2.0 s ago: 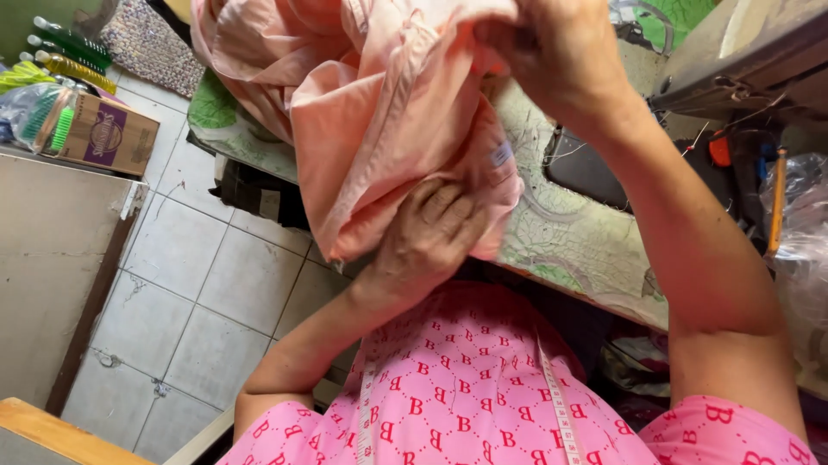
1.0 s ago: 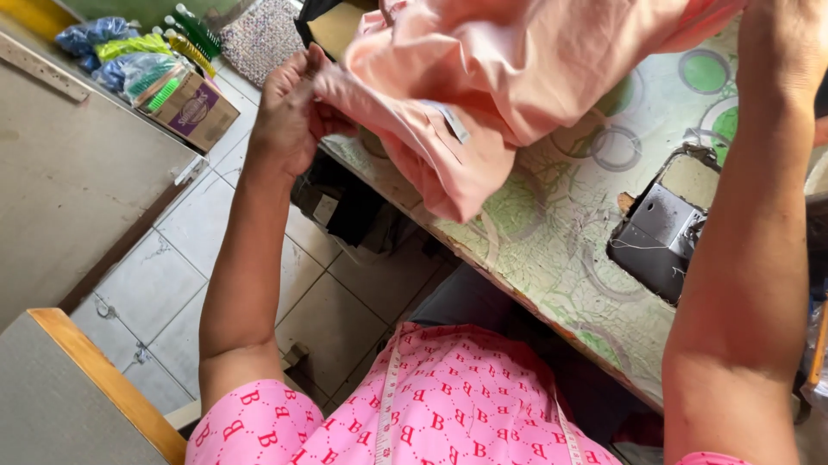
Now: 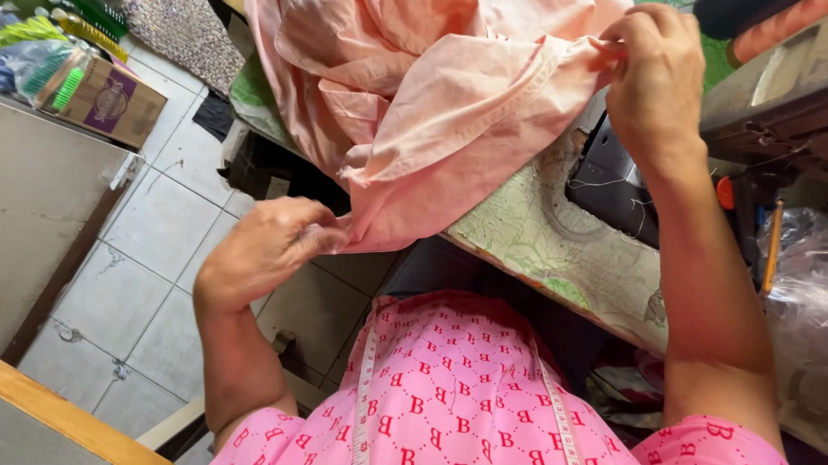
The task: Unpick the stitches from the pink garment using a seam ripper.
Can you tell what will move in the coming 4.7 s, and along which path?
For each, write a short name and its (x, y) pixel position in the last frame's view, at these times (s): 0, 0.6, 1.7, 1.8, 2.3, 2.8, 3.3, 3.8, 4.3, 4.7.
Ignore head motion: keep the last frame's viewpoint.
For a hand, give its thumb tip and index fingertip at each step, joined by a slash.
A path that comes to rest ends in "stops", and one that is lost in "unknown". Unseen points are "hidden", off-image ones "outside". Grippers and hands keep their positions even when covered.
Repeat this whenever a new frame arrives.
pale pink garment: (420, 110) (419, 111) (424, 112) (424, 112) (425, 112) (426, 108) (434, 103) (440, 102) (440, 104) (446, 106)
left hand: (343, 235)/(333, 244) (511, 111)/(498, 104) (500, 154)/(489, 136) (498, 158)/(488, 140) (499, 156)/(492, 142) (489, 158)/(487, 141) (506, 155)/(493, 148) (482, 157)/(482, 166) (479, 159)/(478, 159) (485, 174)/(481, 175)
right hand: (609, 35)/(611, 38) (632, 62)/(629, 64) (495, 164)/(499, 153) (506, 165)/(509, 155) (504, 166)/(504, 166) (544, 134)/(556, 143) (512, 180)/(521, 186) (483, 176)/(492, 174) (481, 196)/(500, 202) (501, 194)/(502, 198)

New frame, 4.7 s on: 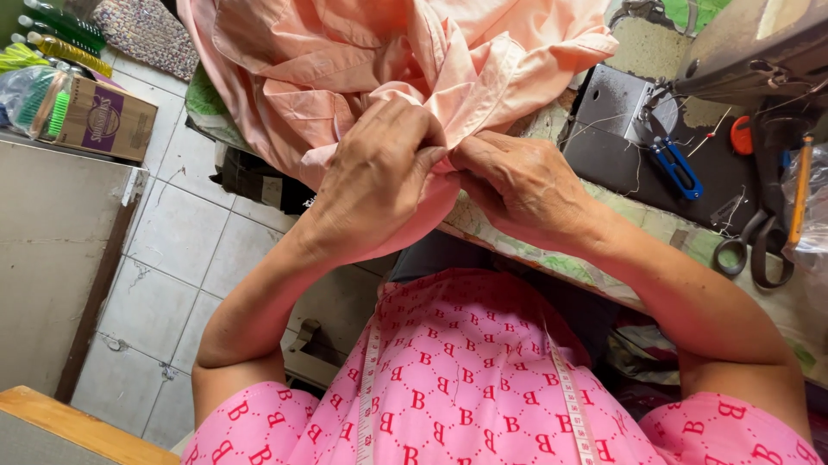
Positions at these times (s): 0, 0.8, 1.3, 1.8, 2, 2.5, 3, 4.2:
pale pink garment: (382, 80) (394, 76) (392, 91) (371, 94) (369, 98) (368, 95) (372, 97) (365, 92)
blue-handled thread snips (seam ripper): (669, 159) (669, 159) (657, 150) (660, 205) (569, 177) (475, 162) (474, 162) (486, 162)
left hand: (439, 150)/(431, 153) (455, 170)/(446, 154) (474, 155)/(476, 129) (443, 174)/(462, 144) (446, 174)/(456, 149) (441, 154)/(444, 140) (445, 150)/(444, 140) (453, 145)/(450, 133)
right hand: (461, 169)/(463, 174) (654, 195)/(661, 183) (659, 170)/(680, 146) (666, 222)/(665, 216) (551, 199)/(547, 176) (468, 168)/(463, 154) (470, 169)/(462, 152) (475, 168)/(471, 153)

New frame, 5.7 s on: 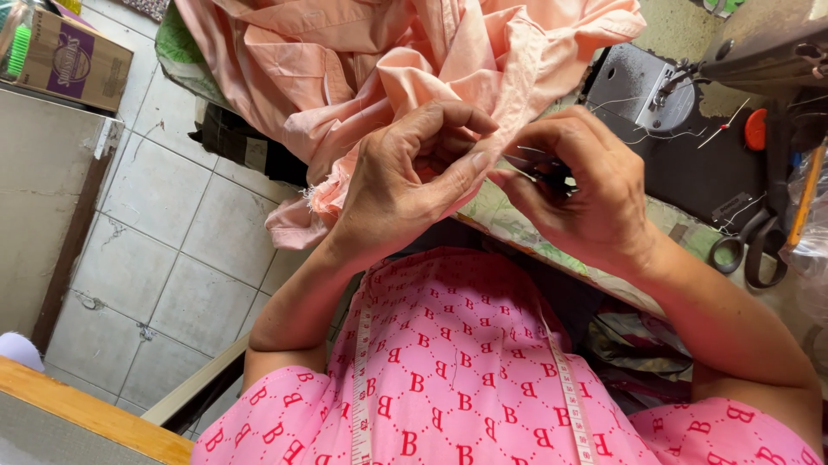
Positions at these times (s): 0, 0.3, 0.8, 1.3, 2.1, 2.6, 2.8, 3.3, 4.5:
pale pink garment: (395, 80) (397, 70) (404, 60) (414, 57) stops
blue-handled thread snips (seam ripper): (543, 169) (553, 159) (568, 126) (558, 140) (543, 139) (545, 142) (539, 141) (550, 152) (572, 150)
left hand: (491, 153)/(491, 131) (491, 158)/(483, 140) (517, 132)/(519, 123) (517, 128)/(515, 112) (517, 132)/(512, 111) (519, 133)/(514, 118) (522, 137)/(514, 118) (511, 133)/(510, 116) (525, 134)/(517, 121)
right hand: (492, 172)/(519, 144) (549, 127)/(548, 132) (543, 136)/(548, 113) (533, 141)/(535, 123) (526, 151)/(526, 146) (526, 152)/(530, 131) (534, 150)/(533, 136) (532, 152)/(534, 137) (516, 164)/(546, 123)

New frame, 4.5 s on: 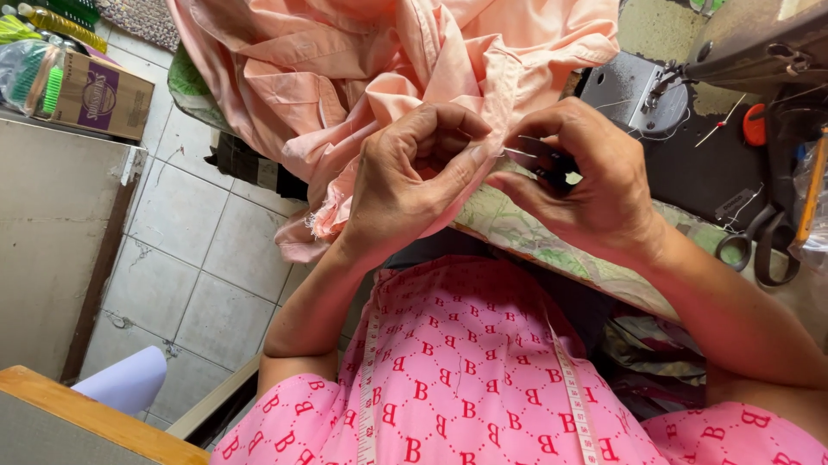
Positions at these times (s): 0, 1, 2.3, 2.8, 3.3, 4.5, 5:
blue-handled thread snips (seam ripper): (543, 160) (552, 121) (527, 130) (541, 143) (533, 144) (519, 187) (542, 147)
left hand: (494, 148)/(486, 137) (509, 128)/(503, 114) (502, 129)/(494, 111) (504, 138)/(494, 114) (503, 139)/(496, 116) (498, 135)/(495, 119) (512, 143)/(502, 126)
right hand: (490, 176)/(516, 136) (526, 126)/(534, 109) (514, 145)/(510, 139) (525, 149)/(526, 131) (523, 149)/(521, 127) (507, 183)/(508, 171) (513, 149)/(531, 140)

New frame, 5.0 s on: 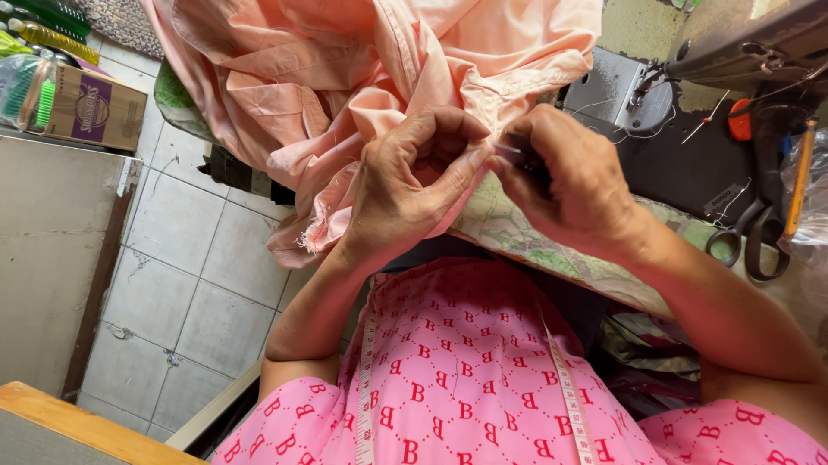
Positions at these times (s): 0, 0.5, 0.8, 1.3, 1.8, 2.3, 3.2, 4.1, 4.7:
blue-handled thread snips (seam ripper): (524, 156) (556, 134) (564, 111) (519, 130) (504, 134) (520, 146) (504, 156) (517, 188) (560, 122)
left hand: (492, 155)/(481, 138) (484, 159)/(485, 135) (498, 138)/(499, 118) (489, 134)/(481, 109) (487, 133)/(482, 115) (481, 146)/(475, 126) (474, 154)/(467, 131) (476, 144)/(472, 126) (481, 165)/(477, 138)
right hand: (495, 159)/(513, 150) (534, 125)/(564, 126) (508, 121)/(540, 105) (511, 134)/(507, 119) (516, 131)/(504, 125) (497, 154)/(499, 142) (493, 163)/(496, 139) (502, 185)/(508, 187) (543, 107)/(543, 111)

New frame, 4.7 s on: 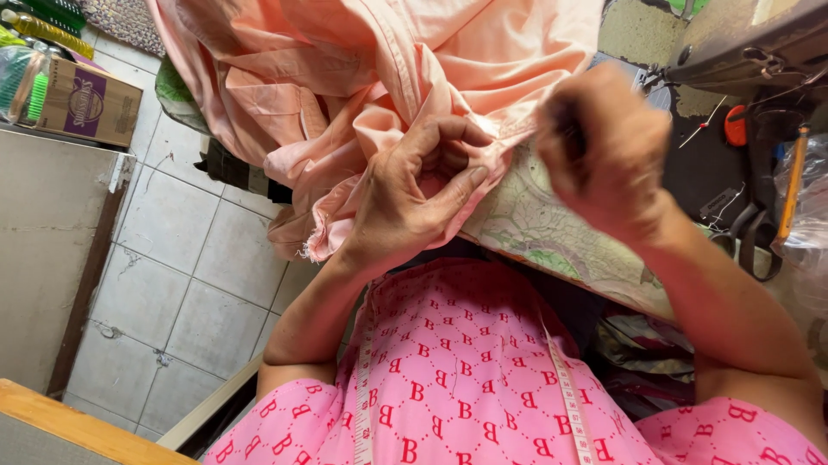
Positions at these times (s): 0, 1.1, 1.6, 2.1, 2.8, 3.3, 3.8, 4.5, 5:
blue-handled thread snips (seam ripper): (565, 129) (512, 142) (513, 142) (511, 141) (504, 140) (514, 147) (511, 148) (528, 168) (536, 143)
left hand: (488, 170)/(485, 143) (477, 140)/(469, 119) (478, 139)/(475, 120) (481, 138)/(476, 121) (484, 138)/(479, 123) (484, 140)/(482, 124) (480, 140)/(482, 124) (487, 142)/(487, 127) (495, 142)/(495, 123)
right hand: (549, 115)/(549, 118) (509, 148)/(500, 133) (504, 145)/(502, 133) (499, 146)/(502, 133) (502, 148)/(502, 128) (506, 153)/(502, 132) (505, 149)/(498, 130) (500, 168)/(501, 157) (497, 146)/(515, 133)

